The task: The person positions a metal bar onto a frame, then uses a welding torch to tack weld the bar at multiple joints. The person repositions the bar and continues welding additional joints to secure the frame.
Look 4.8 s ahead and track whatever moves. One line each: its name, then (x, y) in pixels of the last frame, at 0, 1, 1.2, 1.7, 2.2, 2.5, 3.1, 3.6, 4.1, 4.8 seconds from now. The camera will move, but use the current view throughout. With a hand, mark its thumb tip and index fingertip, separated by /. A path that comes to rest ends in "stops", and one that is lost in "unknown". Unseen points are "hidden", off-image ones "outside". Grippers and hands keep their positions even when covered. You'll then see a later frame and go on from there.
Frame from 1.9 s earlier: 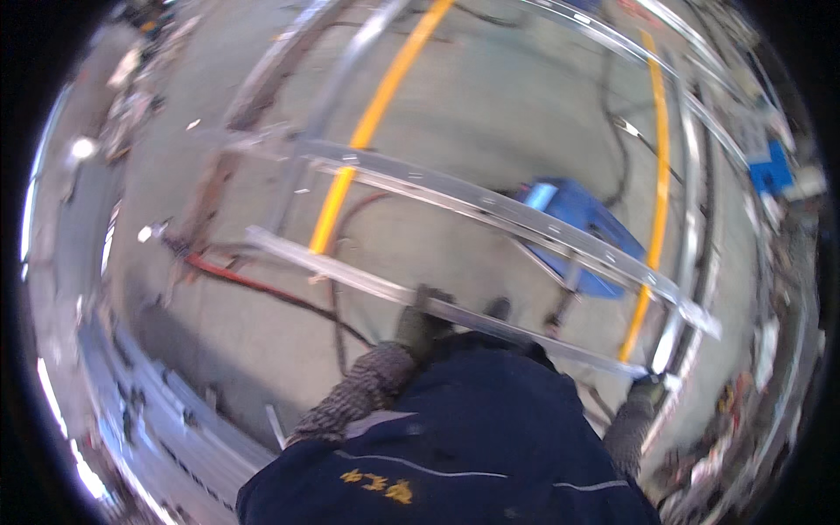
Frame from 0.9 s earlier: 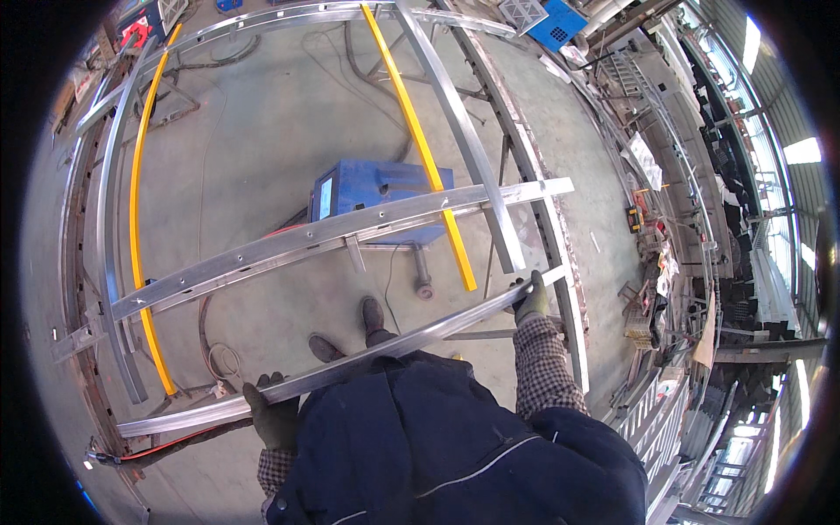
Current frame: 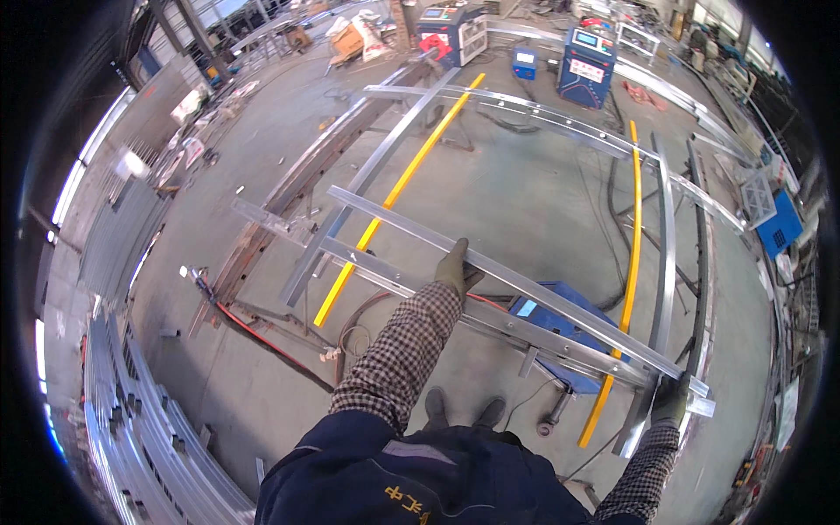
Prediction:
long silver metal bar: (525, 285) (556, 309) stops
left hand: (464, 238)/(469, 249) (344, 261)/(330, 247) (342, 257)/(330, 243) (424, 311)/(429, 287) (437, 326)/(445, 291) (436, 324)/(444, 292) (436, 326)/(443, 292) (431, 321)/(443, 291) stops
right hand: (689, 373)/(675, 370) (677, 404)/(678, 400) (649, 411)/(654, 409) (608, 380)/(617, 373) (610, 377)/(614, 373) (607, 379)/(612, 373) (611, 376)/(613, 373) (612, 372)/(612, 372) (625, 387)/(631, 381) (627, 429)/(632, 434)

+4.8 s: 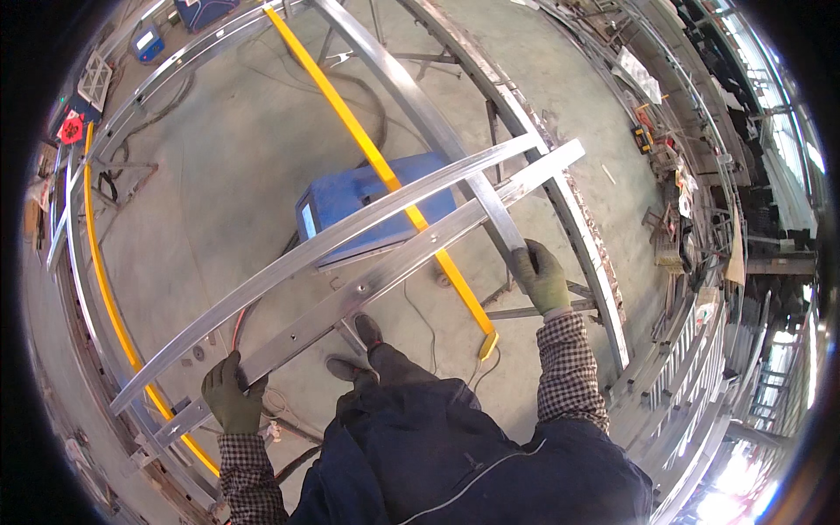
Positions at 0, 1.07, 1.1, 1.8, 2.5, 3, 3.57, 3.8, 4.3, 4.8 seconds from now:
long silver metal bar: (328, 240) (365, 374) (362, 392) (389, 410) (383, 394) (400, 394) (419, 379) (419, 380) (419, 393) (403, 409)
left hand: (260, 382)/(233, 354) (288, 443)/(264, 414) (302, 449)/(280, 420) (372, 443)/(362, 428) (360, 432)/(353, 415) (361, 442)/(346, 418) (352, 442)/(340, 417) (354, 442)/(339, 418) (348, 446)/(340, 430) (355, 451)/(346, 433)
right hand: (513, 253)/(522, 245) (595, 285)/(578, 266) (600, 284)/(581, 264) (588, 248)/(576, 243) (573, 252)/(556, 249) (569, 267)/(557, 265) (557, 274)/(542, 270) (555, 275)/(541, 272) (564, 257)/(571, 251) (477, 198)/(486, 208)

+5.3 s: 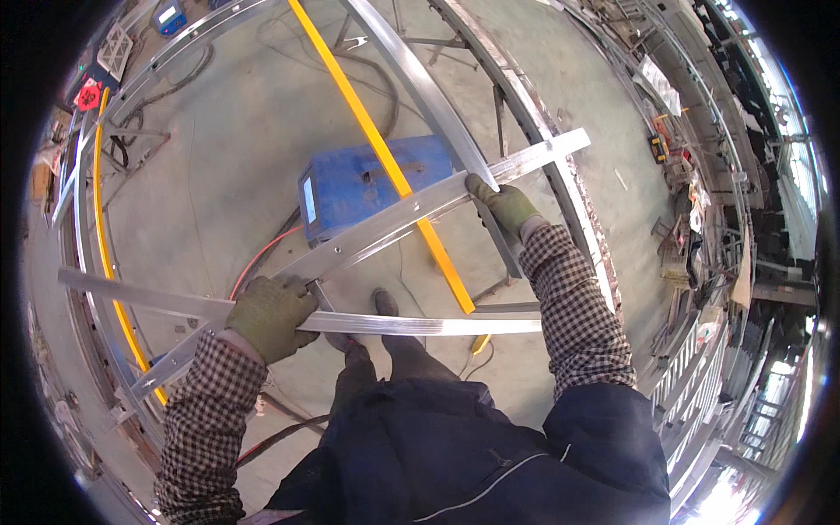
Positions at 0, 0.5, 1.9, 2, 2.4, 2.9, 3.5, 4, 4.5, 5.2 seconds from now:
long silver metal bar: (328, 322) (334, 322) (408, 377) (401, 377) (391, 365) (385, 366) (381, 368) (381, 368) (357, 378) (362, 376)
left hand: (312, 337)/(309, 314) (311, 334)/(309, 313) (305, 443)/(298, 420) (305, 439)/(298, 416) (307, 425)/(296, 399) (306, 422)/(296, 398) (303, 422)/(297, 398) (310, 422)/(298, 398) (317, 415)/(309, 392) (314, 415)/(307, 396)
right hand: (466, 180)/(477, 196) (467, 182)/(474, 203) (549, 278)/(534, 277) (547, 274)/(531, 273) (543, 266)/(528, 265) (542, 266)/(527, 264) (542, 267)/(529, 264) (544, 265)/(530, 263) (558, 252)/(542, 249) (560, 251)/(540, 245)

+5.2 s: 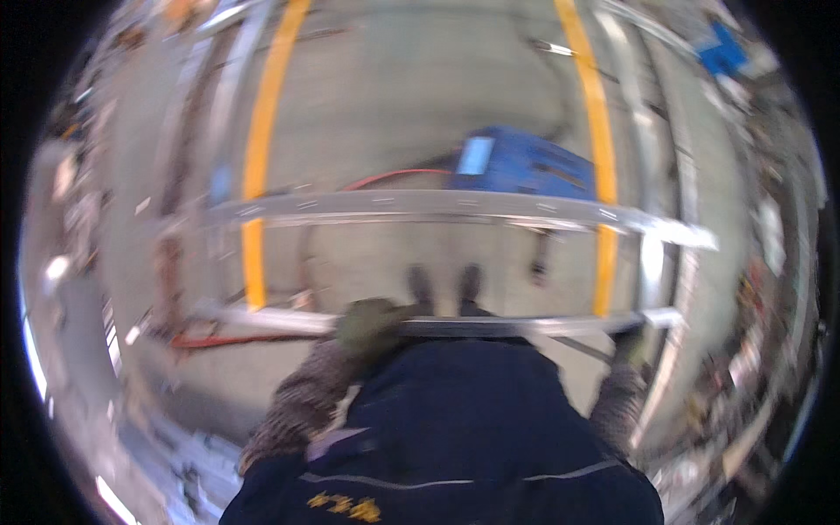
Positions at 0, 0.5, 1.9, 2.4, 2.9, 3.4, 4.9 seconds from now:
long silver metal bar: (453, 325) (477, 326) (465, 326) (456, 329) (456, 328) (442, 323) (401, 114)
left hand: (406, 333)/(410, 313) (389, 337)/(397, 308) (393, 338)/(400, 310) (397, 338)/(402, 310) (399, 340)/(403, 309) (405, 335)/(412, 312) (290, 317)/(280, 305)
right hand: (648, 320)/(636, 306) (641, 320)/(628, 313) (656, 287)/(665, 282) (610, 214)/(609, 217) (626, 219)/(625, 213) (622, 259)/(622, 248) (517, 151)/(512, 127)

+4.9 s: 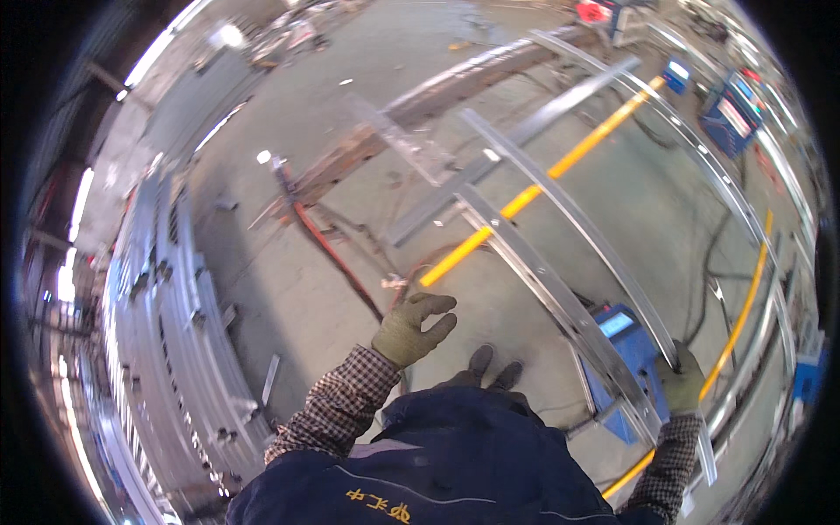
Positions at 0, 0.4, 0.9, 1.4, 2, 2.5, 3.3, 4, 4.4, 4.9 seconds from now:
long silver metal bar: (608, 252) (588, 221) (629, 283) stops
handheld laser welding torch: (276, 163) (276, 163) (274, 165) (252, 163) (624, 459) outside outside outside outside outside
left hand: (452, 321)/(452, 305) (340, 268)/(341, 268) (294, 191)/(275, 199) (281, 196)/(273, 203) (513, 435)/(546, 401) (558, 520)/(587, 511) (657, 455)/(679, 455) (665, 455)/(678, 455) (669, 457)/(673, 459) (666, 456)/(674, 461)
right hand: (662, 361)/(672, 343) (666, 352)/(673, 337) (653, 376)/(673, 365) (617, 384)/(636, 376) (552, 467)/(613, 453) outside outside outside/(640, 520) outside outside

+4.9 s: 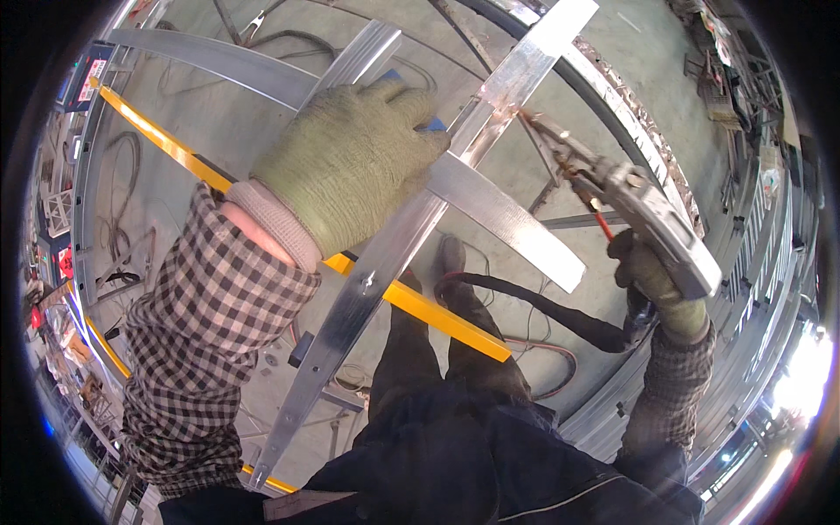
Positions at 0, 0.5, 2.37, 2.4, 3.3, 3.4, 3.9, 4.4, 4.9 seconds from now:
handheld laser welding torch: (646, 217) (618, 328) (592, 346) (592, 346) (600, 347) (600, 346) (604, 345) (606, 344) (610, 350)
left hand: (410, 188)/(427, 139) (398, 231)/(432, 141) (387, 146)/(406, 121) (386, 146)/(406, 121) (378, 146)/(403, 117) (379, 145)/(397, 121) (377, 131)/(400, 114) (379, 130)/(396, 115) (380, 142)/(402, 117)
right hand: (631, 254)/(623, 240) (613, 333)/(612, 319) (564, 351)/(575, 327) (564, 352)/(575, 328) (556, 359)/(569, 331) (555, 359)/(568, 331) (555, 359)/(568, 330) (557, 359)/(570, 329) (564, 361)/(576, 330)

